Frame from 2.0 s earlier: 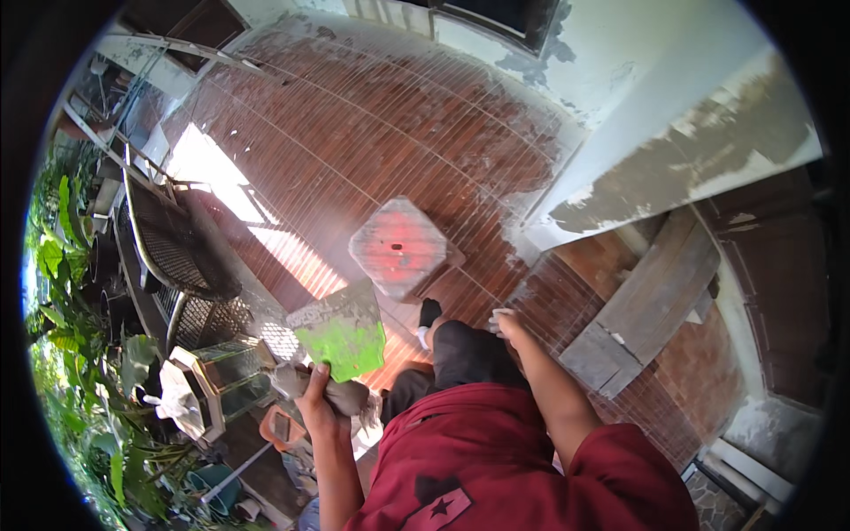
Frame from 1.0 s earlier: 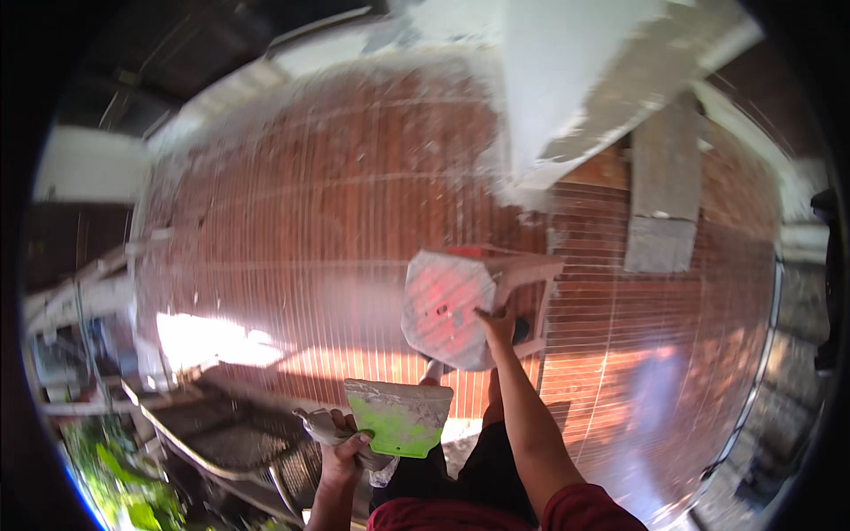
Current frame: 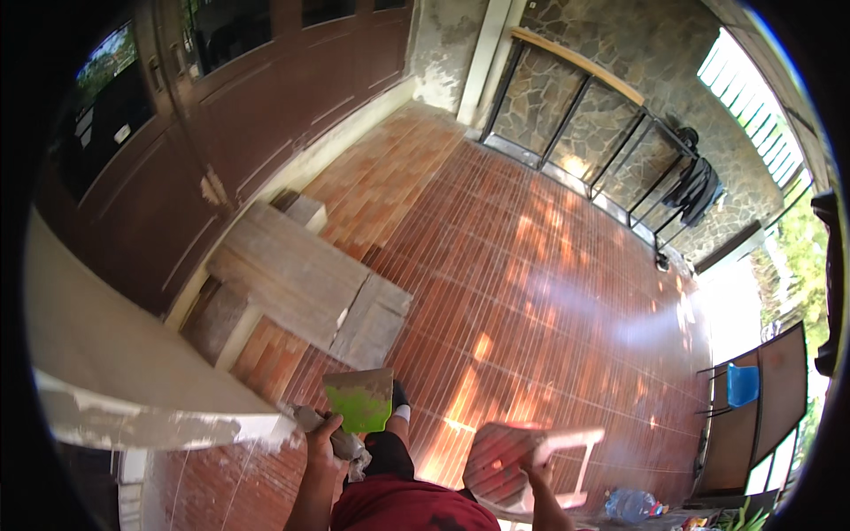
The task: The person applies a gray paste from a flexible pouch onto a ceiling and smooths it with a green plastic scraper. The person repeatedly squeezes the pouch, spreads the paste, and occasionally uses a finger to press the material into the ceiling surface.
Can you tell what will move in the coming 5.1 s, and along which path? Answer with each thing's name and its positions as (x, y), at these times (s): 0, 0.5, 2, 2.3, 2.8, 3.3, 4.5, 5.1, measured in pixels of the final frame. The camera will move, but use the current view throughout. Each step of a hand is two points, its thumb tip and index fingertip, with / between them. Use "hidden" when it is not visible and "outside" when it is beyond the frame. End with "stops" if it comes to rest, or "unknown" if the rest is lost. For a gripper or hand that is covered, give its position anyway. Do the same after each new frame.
red plastic stool: (505, 465) (533, 368) (427, 86) (427, 97) (426, 60) (426, 60) (426, 60) hidden
green plastic scraper: (360, 400) (417, 171) (398, 71) (405, 76) (422, 40) (440, 31) outside outside
plastic pouch of gray paste: (332, 435) (381, 183) (387, 65) (392, 70) (409, 39) (422, 30) outside outside
left hand: (340, 419)/(322, 412) (398, 177)/(385, 177) (394, 67)/(390, 68) (397, 72)/(395, 72) (415, 39)/(410, 40) (427, 30)/(424, 30) outside outside
right hand: (519, 467)/(544, 460) (532, 387)/(549, 397) (443, 86)/(443, 91) (441, 96)/(438, 101) (440, 58)/(439, 62) (440, 31)/(440, 32) outside outside/(466, 0)

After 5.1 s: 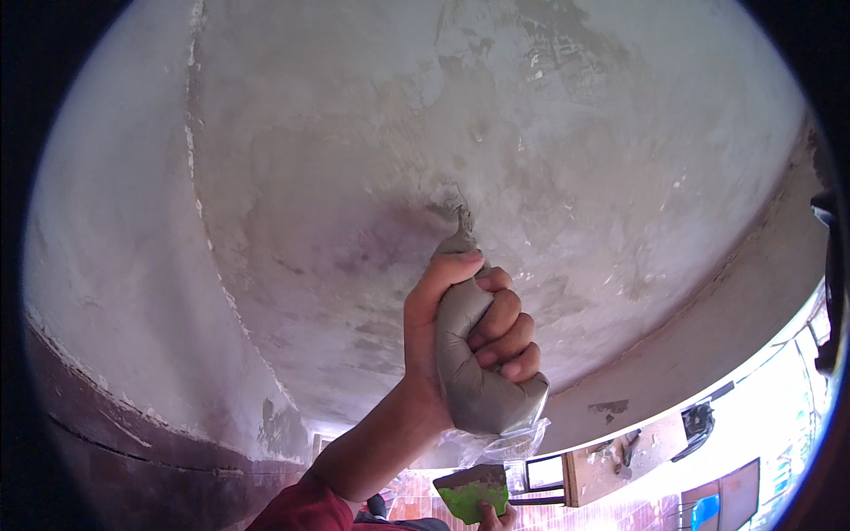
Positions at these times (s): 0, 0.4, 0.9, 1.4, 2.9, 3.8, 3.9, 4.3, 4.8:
plastic pouch of gray paste: (471, 342) (456, 344) (464, 345) (463, 350) (486, 330) (473, 332) (473, 332) (468, 332) (456, 339)
left hand: (468, 250)/(484, 284) (450, 245)/(471, 278) (458, 250)/(447, 306) (458, 251)/(449, 306) (501, 249)/(494, 296) (480, 234)/(475, 288) (480, 235)/(472, 288) (486, 234)/(482, 275) (469, 241)/(461, 280)

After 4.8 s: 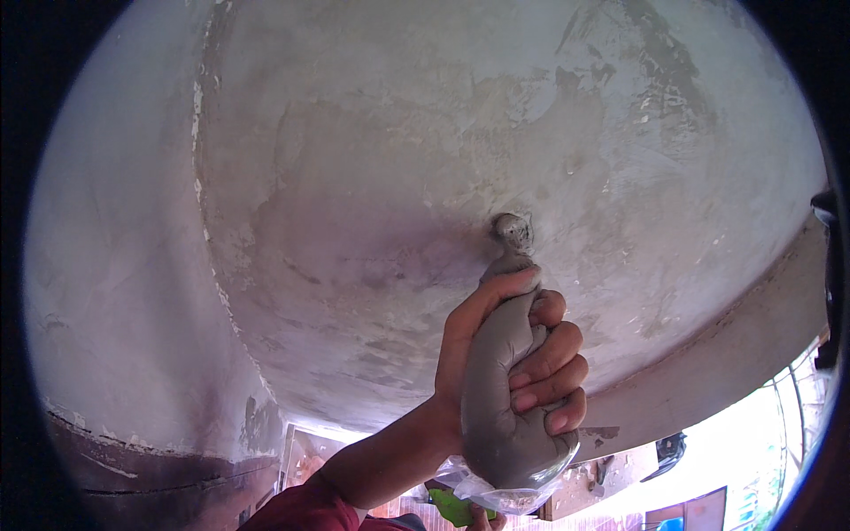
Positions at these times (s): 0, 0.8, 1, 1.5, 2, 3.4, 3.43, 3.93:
green plastic scraper: (456, 507) (464, 503) (463, 503) (463, 498) (466, 498) (466, 482) (465, 480) (461, 467)
plastic pouch of gray paste: (505, 382) (517, 382) (512, 380) (517, 371) (527, 372) (406, 519) (402, 524) outside
left hand: (523, 274)/(523, 324) (552, 273)/(545, 313) (549, 267)/(539, 312) (555, 246)/(542, 286) (563, 254)/(543, 302) (455, 525)/(448, 491) outside/(444, 497) outside
right hand: (472, 507)/(469, 504) (473, 509)/(473, 503) (474, 510)/(474, 504) (470, 509)/(470, 503) (475, 511)/(473, 506) (474, 496)/(484, 489) (475, 494)/(484, 487) (475, 477)/(472, 474)

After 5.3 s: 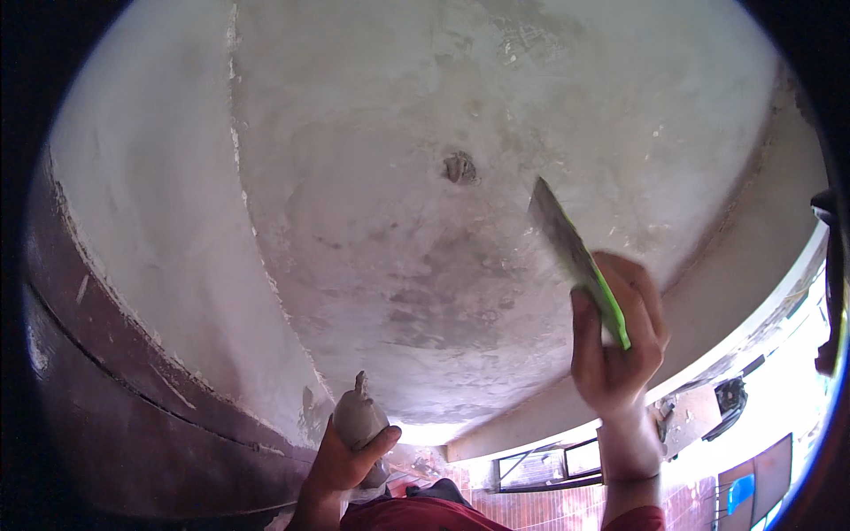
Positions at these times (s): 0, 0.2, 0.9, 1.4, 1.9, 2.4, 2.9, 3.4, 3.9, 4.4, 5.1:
green plastic scraper: (576, 259) (519, 183) (502, 173) (529, 201) (473, 204) (536, 249) (499, 281) (500, 267) (498, 253) (462, 176) (491, 107)
plastic pouch of gray paste: (360, 422) (368, 427) (381, 443) (373, 443) (372, 442) (368, 437) (351, 439) stops
left hand: (395, 431)/(376, 408) (402, 434)/(383, 416) (409, 457)/(393, 429) (402, 452)/(386, 427) (401, 454)/(384, 430) (397, 447)/(382, 431) (379, 442)/(363, 432) (376, 445)/(360, 421) (376, 438)/(360, 417) (379, 435)/(365, 420) (379, 435)/(365, 422)
right hand: (578, 292)/(582, 258) (570, 239)/(533, 193) (532, 235)/(498, 218) (541, 258)/(517, 222) (473, 257)/(446, 228) (540, 280)/(542, 250) (540, 302)/(546, 267) (548, 358)/(526, 267) (561, 269)/(558, 245) (504, 177)/(502, 158) (529, 114)/(524, 89)

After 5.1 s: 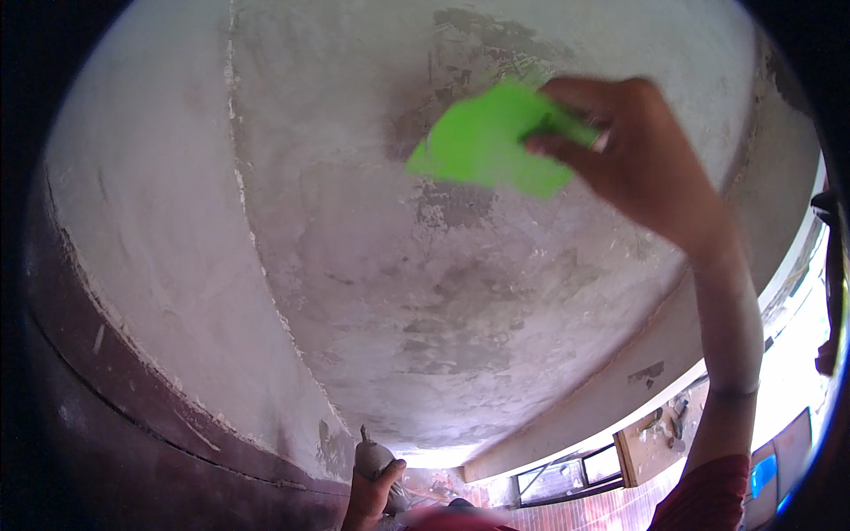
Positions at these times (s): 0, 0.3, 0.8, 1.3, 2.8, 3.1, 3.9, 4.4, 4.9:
green plastic scraper: (494, 139) (470, 183) (471, 210) (491, 125) (470, 206) (551, 178) (488, 429) (481, 443) (490, 430)
plastic pouch of gray paste: (375, 463) (373, 465) (369, 465) (365, 461) (360, 434) (357, 438) (395, 461) (414, 483) (434, 489)
left hand: (401, 463)/(386, 451) (400, 467)/(380, 444) (396, 465)/(378, 452) (391, 465)/(376, 450) (387, 439)/(381, 436) (382, 449)/(379, 441) (405, 475)/(413, 467) (428, 491)/(428, 482) (458, 503)/(448, 494)
right hand: (531, 144)/(524, 119) (504, 169)/(500, 147) (502, 201)/(497, 179) (541, 135)/(541, 115) (516, 230)/(526, 206) (579, 209)/(592, 192) (514, 451)/(522, 429) (514, 429)/(516, 404) (522, 414)/(523, 382)

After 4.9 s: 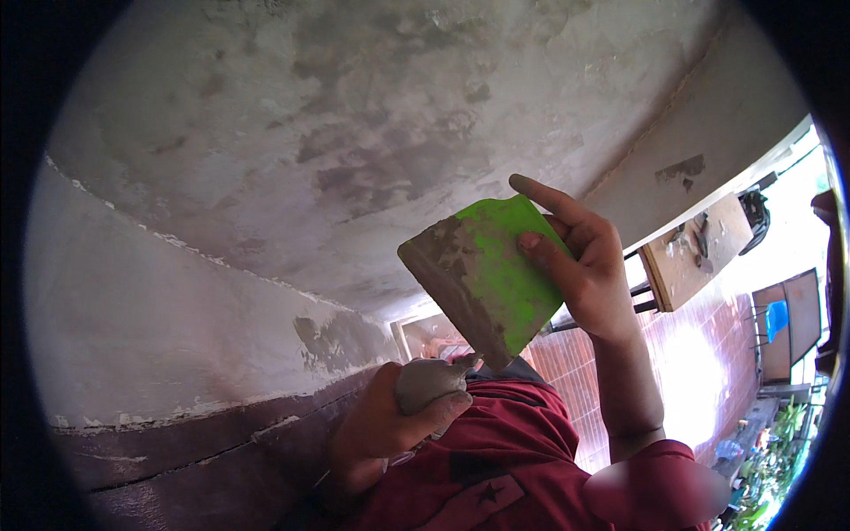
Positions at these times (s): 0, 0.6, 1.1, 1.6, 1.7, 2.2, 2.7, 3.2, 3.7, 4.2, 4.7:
green plastic scraper: (483, 276) (488, 285) (471, 282) (453, 277) (452, 276) (449, 280) (450, 290) (452, 299) (472, 281) (542, 263) (522, 285)
plastic pouch of gray paste: (428, 388) (437, 391) (415, 383) (401, 379) (398, 379) (393, 376) (387, 374) (378, 373) (373, 376) (481, 436) (467, 409)
left hand: (464, 403)/(450, 387) (475, 404)/(456, 400) (460, 402)/(428, 378) (433, 389)/(429, 372) (433, 389)/(427, 371) (425, 384)/(422, 368) (420, 379)/(415, 364) (413, 371)/(405, 361) (388, 423)/(394, 356) (512, 494)/(532, 452) (506, 453)/(483, 383)
right hand: (527, 240)/(515, 186) (529, 248)/(520, 192) (516, 246)/(506, 184) (496, 242)/(488, 181) (496, 240)/(488, 180) (493, 244)/(483, 182) (491, 252)/(479, 194) (493, 262)/(479, 202) (520, 241)/(511, 189) (586, 221)/(576, 179) (558, 241)/(541, 196)

